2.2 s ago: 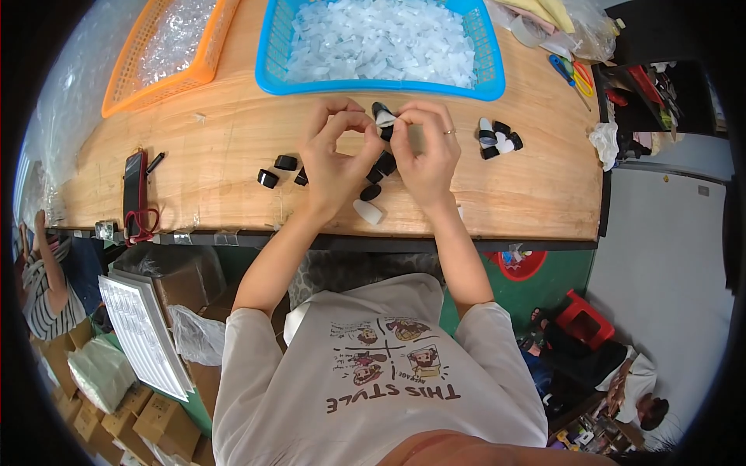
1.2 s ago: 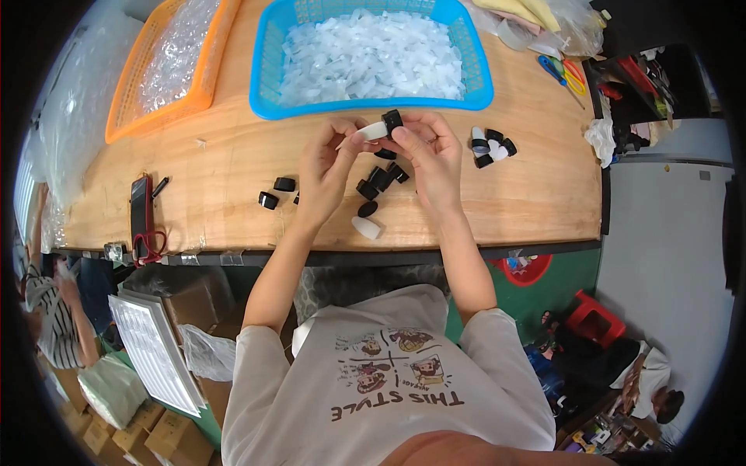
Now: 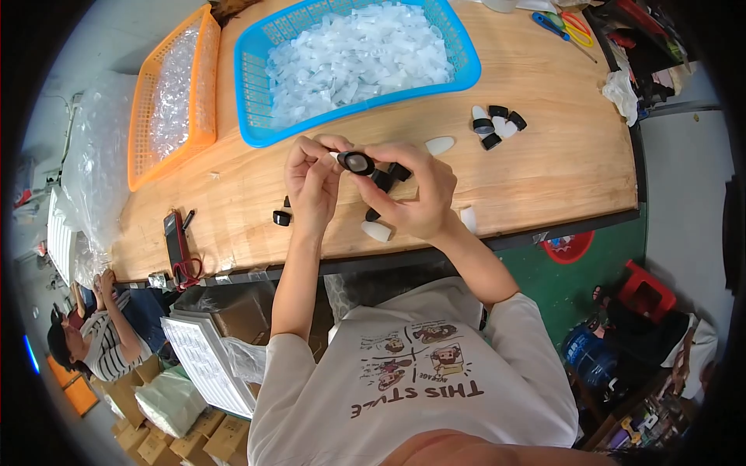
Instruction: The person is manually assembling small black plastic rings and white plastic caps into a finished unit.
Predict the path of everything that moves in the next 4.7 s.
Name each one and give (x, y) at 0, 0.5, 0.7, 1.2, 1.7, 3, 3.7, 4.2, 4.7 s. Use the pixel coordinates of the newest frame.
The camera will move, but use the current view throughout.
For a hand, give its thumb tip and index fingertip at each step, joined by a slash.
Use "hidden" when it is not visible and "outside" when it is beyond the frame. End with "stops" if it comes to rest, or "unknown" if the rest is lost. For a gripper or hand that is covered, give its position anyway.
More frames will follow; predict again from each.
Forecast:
black oval plastic ring: (357, 163) (345, 144) (338, 141) (346, 155) (350, 152) (349, 151) (353, 137) (365, 139) (360, 134)
white tapered plastic cap: (336, 157) (339, 158) (332, 159) (347, 176) hidden hidden hidden hidden hidden
left hand: (329, 156)/(325, 162) (331, 136)/(338, 122) (325, 134)/(332, 120) (340, 162)/(344, 138) (365, 167)/(343, 145) (365, 162)/(345, 142) (360, 147)/(348, 131) (371, 148)/(362, 128) (367, 146)/(358, 126)
right hand: (357, 179)/(378, 146) (340, 129)/(336, 104) (352, 84)/(348, 78) (359, 74)/(343, 68) (378, 147)/(372, 143) (400, 131)/(382, 124) (401, 87)/(398, 85) (392, 43)/(385, 38) (384, 49)/(378, 48)

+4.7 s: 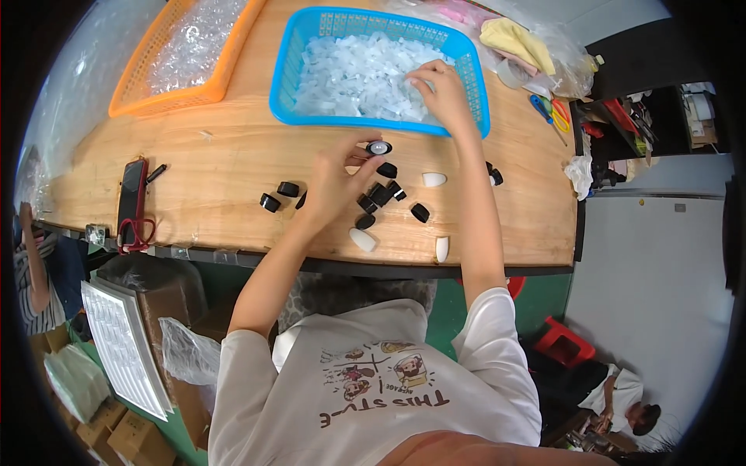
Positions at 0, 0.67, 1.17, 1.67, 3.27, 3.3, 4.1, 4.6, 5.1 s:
black oval plastic ring: (379, 147) (377, 145) (378, 136) (383, 145) hidden hidden (456, 162) stops
white tapered plastic cap: hidden hidden hidden (382, 125) hidden hidden (468, 160) stops
black oval plastic ring: (387, 170) (387, 170) (387, 170) (387, 170) (383, 153) (384, 153) (387, 152) (388, 158) (389, 159)
white tapered plastic cap: (434, 179) (434, 179) (434, 179) hidden (419, 151) (415, 144) (397, 158) (399, 162) (398, 165)
small translucent plastic insert: hidden (430, 102) (372, 140) (380, 153) hidden hidden hidden hidden hidden
left hand: (381, 159)/(379, 139) (376, 158)/(376, 137) (369, 149)/(369, 129) (369, 155)/(363, 136) (378, 168)/(389, 146) (378, 166)/(387, 143) (378, 164)/(385, 141) (369, 160)/(385, 141) (376, 161)/(383, 145)
right hand: (414, 83)/(409, 79) (432, 97)/(426, 90) (377, 141)/(378, 131) (378, 159)/(386, 133) (420, 157)/(426, 145) (417, 155)/(424, 144) (398, 164)/(407, 156) (393, 163)/(401, 154) (383, 168)/(392, 147)

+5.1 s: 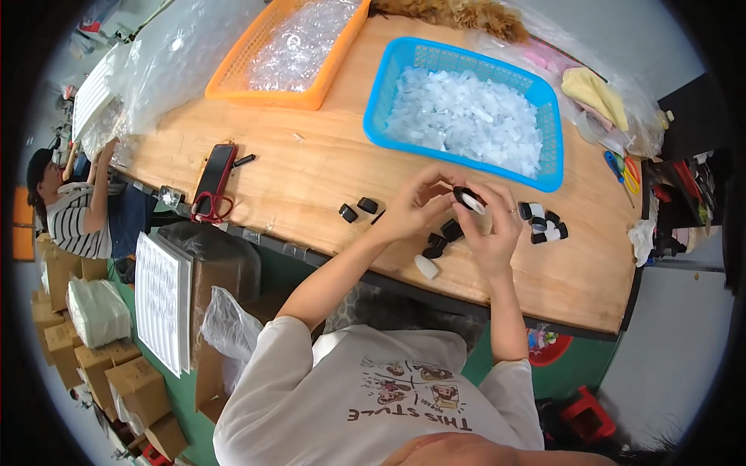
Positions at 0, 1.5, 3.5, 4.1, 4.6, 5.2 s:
black oval plastic ring: (465, 196) (463, 198) hidden hidden (375, 221) hidden
white tapered plastic cap: (472, 203) (470, 202) hidden hidden (381, 221) hidden
small dark red cylinder with white cap: hidden outside outside outside (297, 2) (384, 40)
left hand: (454, 196)/(461, 182) (454, 203)/(457, 199) (305, 11)/(289, 1) (285, 19)/(282, 18) (298, 1)/outside (391, 66)/(390, 27)

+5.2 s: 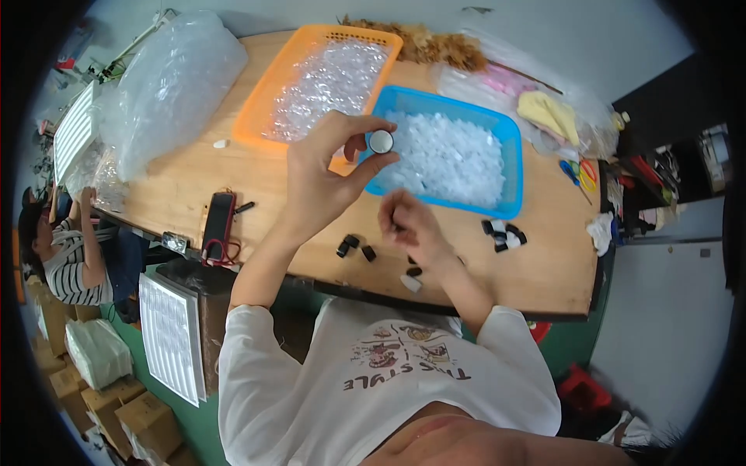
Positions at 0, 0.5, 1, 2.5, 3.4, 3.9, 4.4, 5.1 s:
black oval plastic ring: hidden hidden hidden hidden (384, 264) (364, 290) (359, 302) (349, 324)
white tapered plastic cap: hidden hidden hidden hidden hidden (371, 287) (354, 287) (365, 326)
small dark red cylinder with white cap: (381, 142) (459, 250) (458, 248) (444, 263) (320, 283) (307, 289) (308, 319) (300, 290)
left hand: (385, 157)/(384, 129) (454, 252)/(466, 229) (464, 257)/(449, 238) (449, 267)/(453, 244) (339, 283)/(313, 257) (330, 295)/(304, 264) (330, 314)/(307, 291) (283, 274)/(305, 259)
right hand: (398, 210)/(383, 209) (474, 219)/(435, 217) (468, 259)/(457, 223) (469, 245)/(429, 225) (373, 252)/(367, 242) (336, 289)/(337, 256) (346, 290)/(317, 263) (316, 310)/(306, 297)

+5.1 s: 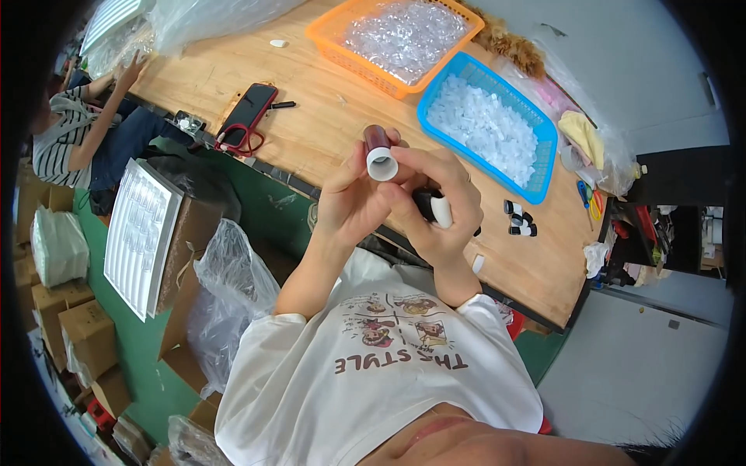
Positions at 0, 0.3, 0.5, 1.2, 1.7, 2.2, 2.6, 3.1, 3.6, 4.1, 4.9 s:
black oval plastic ring: (424, 205) (427, 196) (427, 195) (429, 172) (425, 174) (426, 165) (456, 155) (487, 157) stops
white tapered plastic cap: (442, 211) (443, 200) (442, 200) (436, 171) (430, 172) (425, 164) (463, 159) (496, 161) (494, 161) (495, 160) (500, 162)
small dark red cylinder with white cap: (379, 153) (390, 155) (391, 154) (357, 122) (365, 118) (328, 127) (340, 129) stops
left hand: (346, 145)/(381, 135) (355, 144)/(377, 139) (358, 145)/(380, 141) (364, 129)/(346, 104) (382, 127)/(366, 94) (336, 133)/(328, 122) (454, 157)/(458, 132) (485, 162)/(490, 153) (487, 166)/(487, 155) (484, 164)/(491, 151) (479, 157)/(487, 144)
right hand: (382, 185)/(394, 154) (388, 175)/(404, 142) (388, 172)/(406, 141) (411, 159)/(415, 146) (415, 174)/(419, 160) (417, 170)/(424, 153) (456, 167)/(468, 150) (490, 170)/(496, 157) (495, 163)/(497, 161) stops

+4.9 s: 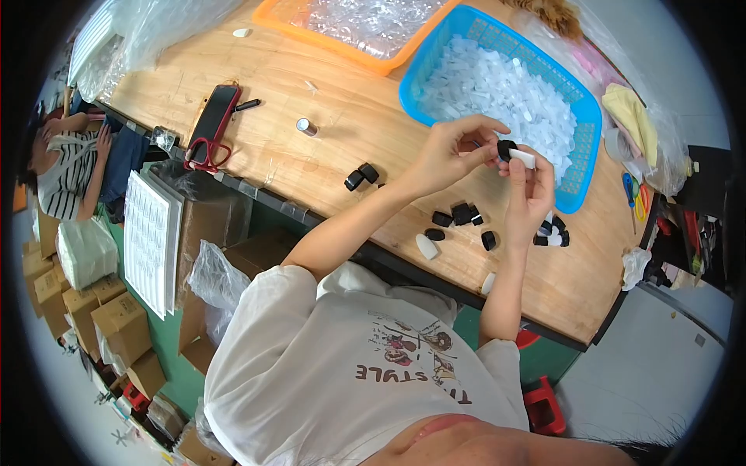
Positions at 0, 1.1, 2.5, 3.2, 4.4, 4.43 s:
black oval plastic ring: (506, 150) (515, 156) (497, 193) (495, 186) (509, 167) (509, 167)
white tapered plastic cap: (523, 158) (527, 158) (488, 176) hidden (493, 162) (493, 161)
left hand: (494, 151)/(505, 132) (490, 162)/(495, 144) (476, 173)/(469, 162) (476, 174)/(489, 158) (486, 167)/(493, 154) (487, 165)/(495, 149)
right hand: (515, 160)/(518, 150) (514, 164)/(516, 146) (493, 197)/(529, 182) (489, 193)/(522, 180) (511, 178)/(520, 163) (511, 177)/(521, 162)

